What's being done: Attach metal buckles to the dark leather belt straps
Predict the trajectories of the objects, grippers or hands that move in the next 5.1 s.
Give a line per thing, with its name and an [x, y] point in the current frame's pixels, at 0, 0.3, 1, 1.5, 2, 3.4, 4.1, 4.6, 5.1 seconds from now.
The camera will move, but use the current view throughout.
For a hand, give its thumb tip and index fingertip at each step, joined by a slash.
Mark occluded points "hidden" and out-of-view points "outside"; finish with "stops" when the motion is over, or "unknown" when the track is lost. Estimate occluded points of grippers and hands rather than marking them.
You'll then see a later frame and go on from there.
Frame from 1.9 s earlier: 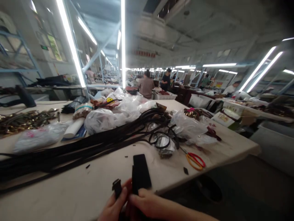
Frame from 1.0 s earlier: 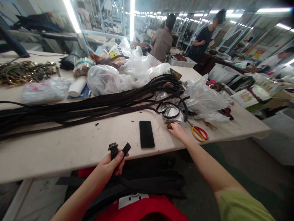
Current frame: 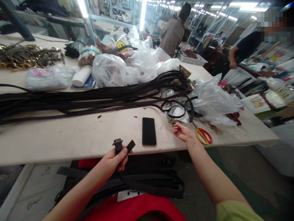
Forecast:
dark leather strap with slider buckle: [120, 167] [120, 172] [121, 173] [121, 173] [120, 184] [139, 179] [128, 156] [129, 160] [136, 176]
small metal buckle ring: [175, 124] [174, 127] [173, 127] [172, 126] [137, 158] [146, 154] [130, 154] hidden hidden
left hand: [130, 149]/[129, 154] [129, 152]/[128, 156] [130, 155]/[131, 159] [130, 153]/[129, 158] [133, 162]/[133, 171] [129, 155]/[133, 144] [126, 154]/[133, 147] [123, 156]/[122, 160] [136, 163]/[132, 164]
right hand: [175, 122]/[176, 123] [174, 125]/[175, 124] [174, 124]/[174, 123] [173, 126]/[174, 125] [136, 156]/[133, 154] [146, 149]/[143, 151] [128, 152]/[126, 148] [128, 155]/[124, 156] unknown

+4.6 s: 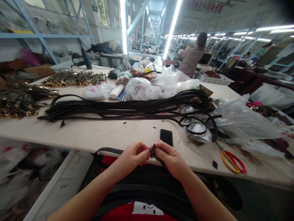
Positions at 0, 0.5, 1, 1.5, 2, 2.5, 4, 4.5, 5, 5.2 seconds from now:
dark leather strap with slider buckle: [154, 155] [161, 166] [160, 165] [157, 155] [157, 162] [146, 157] hidden hidden [149, 138] [143, 145]
red and yellow scissors: [230, 160] [230, 160] [230, 160] [230, 160] [230, 160] [230, 160] [230, 160] [225, 153] [225, 159] [167, 163]
left hand: [150, 150]/[147, 155] [157, 164]/[153, 164] [156, 164]/[151, 165] [152, 157]/[149, 157] [157, 162]/[153, 162] [156, 163]/[154, 164] unknown
right hand: [154, 150]/[150, 151] [220, 173]/[214, 180] [185, 152]/[176, 146] [188, 140]/[183, 138] [173, 150]/[172, 153] [157, 158]/[163, 165] [210, 215]/[203, 193] [226, 150]/[229, 149] [221, 156]/[215, 149] [162, 170]/[155, 152]

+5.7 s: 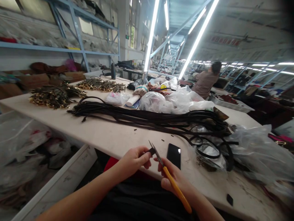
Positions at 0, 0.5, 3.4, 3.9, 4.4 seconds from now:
dark leather strap with slider buckle: [136, 126] [136, 126] [136, 126] [136, 126] [137, 143]
red and yellow scissors: [169, 175] [164, 171] hidden hidden hidden
left hand: [152, 153]/[151, 159] [150, 149]/[151, 154] [104, 179]/[104, 174] [92, 121]/[92, 120] [119, 145]/[123, 142]
right hand: [159, 181]/[154, 160] [153, 169]/[152, 162] unknown

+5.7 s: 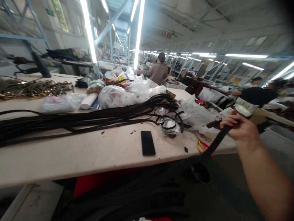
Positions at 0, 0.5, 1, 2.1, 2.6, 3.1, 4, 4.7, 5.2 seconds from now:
dark leather strap with slider buckle: [209, 150] [121, 159] [119, 166] [129, 167] [130, 153] [128, 156] [130, 155] [138, 162] [132, 163]
right hand: [236, 112]/[235, 114] [132, 179]/[127, 177] [165, 134]/[166, 135] [137, 157]/[132, 154] [133, 147]/[134, 156] [132, 151]/[135, 160] [133, 150]/[129, 151] [144, 162]/[136, 158] [139, 165]/[133, 164]

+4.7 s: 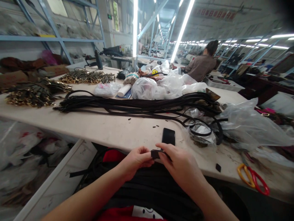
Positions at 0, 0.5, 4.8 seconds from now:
dark leather strap with slider buckle: [154, 154] [149, 152] hidden
left hand: [156, 153]/[151, 155] [154, 155]/[151, 157] [144, 127]/[145, 131]
right hand: [162, 154]/[155, 148] [155, 155]/[150, 153] [185, 143]/[176, 149]

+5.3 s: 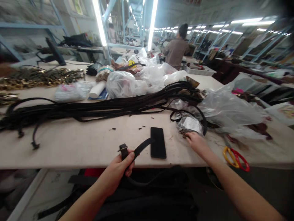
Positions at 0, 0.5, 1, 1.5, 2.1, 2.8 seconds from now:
dark leather strap with slider buckle: [131, 180] [129, 184] [131, 198] [128, 210] [134, 168] [139, 176]
small metal buckle ring: hidden [186, 132] [158, 144] [142, 172] hidden hidden
left hand: [135, 154]/[134, 154] [128, 158]/[131, 156] [133, 164]/[133, 165] [136, 169]/[133, 174] [134, 166]/[141, 155] [138, 176]/[148, 169]
right hand: [185, 138]/[182, 138] [184, 134]/[187, 134] [158, 149]/[159, 142] [144, 169]/[141, 161] [142, 171]/[145, 181] [153, 181]/[144, 161]

